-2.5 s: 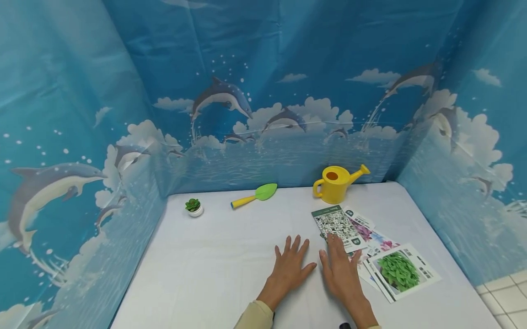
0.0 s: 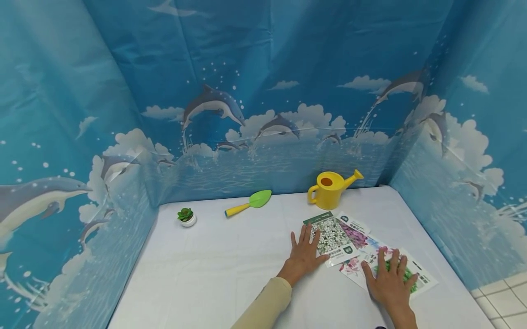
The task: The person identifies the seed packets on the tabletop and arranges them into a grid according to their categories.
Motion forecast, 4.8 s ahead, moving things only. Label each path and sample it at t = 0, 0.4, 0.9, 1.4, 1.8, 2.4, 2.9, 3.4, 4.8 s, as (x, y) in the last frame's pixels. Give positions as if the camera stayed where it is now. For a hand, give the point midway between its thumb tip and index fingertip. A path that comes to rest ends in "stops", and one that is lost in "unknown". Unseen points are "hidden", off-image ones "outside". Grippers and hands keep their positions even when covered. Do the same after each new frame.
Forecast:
white flower seed packet: (330, 238) (326, 239) (320, 241) (312, 245) (306, 249) (298, 255) (289, 261) hidden (266, 284)

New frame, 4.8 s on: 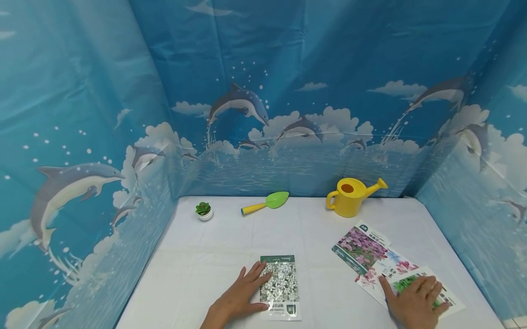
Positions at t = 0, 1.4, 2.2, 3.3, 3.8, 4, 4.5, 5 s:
white flower seed packet: (279, 285) (277, 289) (275, 292) stops
green herb seed packet: (426, 297) (426, 297) (424, 296) (412, 291) (401, 286) (397, 285) (387, 282) (381, 283)
right hand: (413, 278) (413, 277) (413, 278) (401, 276) (391, 276) (387, 275) (377, 273) (371, 273)

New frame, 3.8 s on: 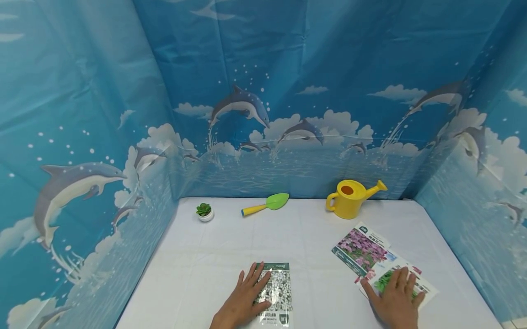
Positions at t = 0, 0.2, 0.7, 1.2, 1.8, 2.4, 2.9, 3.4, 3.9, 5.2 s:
green herb seed packet: (400, 288) (397, 287) (387, 283) (381, 285) (370, 286) (358, 288) (351, 289) (345, 289) (341, 289) (329, 293)
purple flower seed packet: (361, 249) (361, 249) (361, 249) (355, 248) (350, 245) (347, 243) (345, 242) (342, 242) (340, 243) (338, 244)
right hand: (391, 277) (386, 276) (377, 274) (370, 275) (358, 277) (347, 280) (341, 281) (335, 280) (335, 279) (319, 287)

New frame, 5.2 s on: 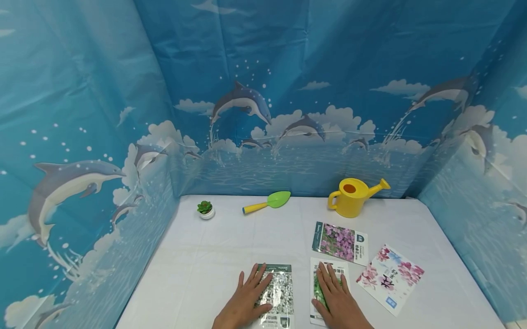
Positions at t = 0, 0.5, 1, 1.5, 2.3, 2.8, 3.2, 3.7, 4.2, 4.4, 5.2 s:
right hand: (320, 286) (318, 288) (317, 289) (317, 290) (317, 287) (335, 277) (360, 270) (375, 269) (384, 273) stops

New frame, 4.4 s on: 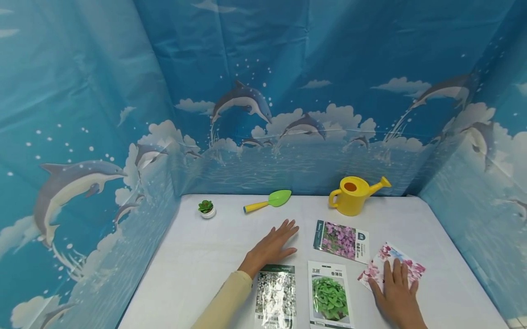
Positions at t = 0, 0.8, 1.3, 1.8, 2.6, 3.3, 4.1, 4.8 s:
purple flower seed packet: (342, 241) (341, 241) (342, 241) (334, 237) (326, 235) (316, 232) (305, 232) (298, 232)
left hand: (305, 238) (337, 236) (343, 244) (336, 242) (328, 240) (321, 238) (312, 236) (307, 236)

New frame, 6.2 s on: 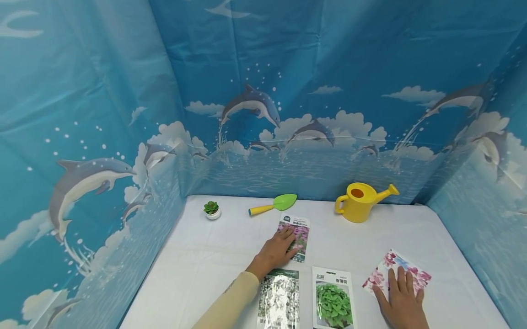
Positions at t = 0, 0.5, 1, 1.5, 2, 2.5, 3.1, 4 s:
purple flower seed packet: (292, 239) (286, 237) (283, 237) stops
white packet with pink blossoms: (397, 284) (397, 284) (397, 284) (397, 284) (393, 282) (390, 279) (386, 272) (378, 263)
right hand: (392, 280) (391, 279) (391, 279) (389, 278) (387, 277) (387, 273) (382, 268) (376, 263)

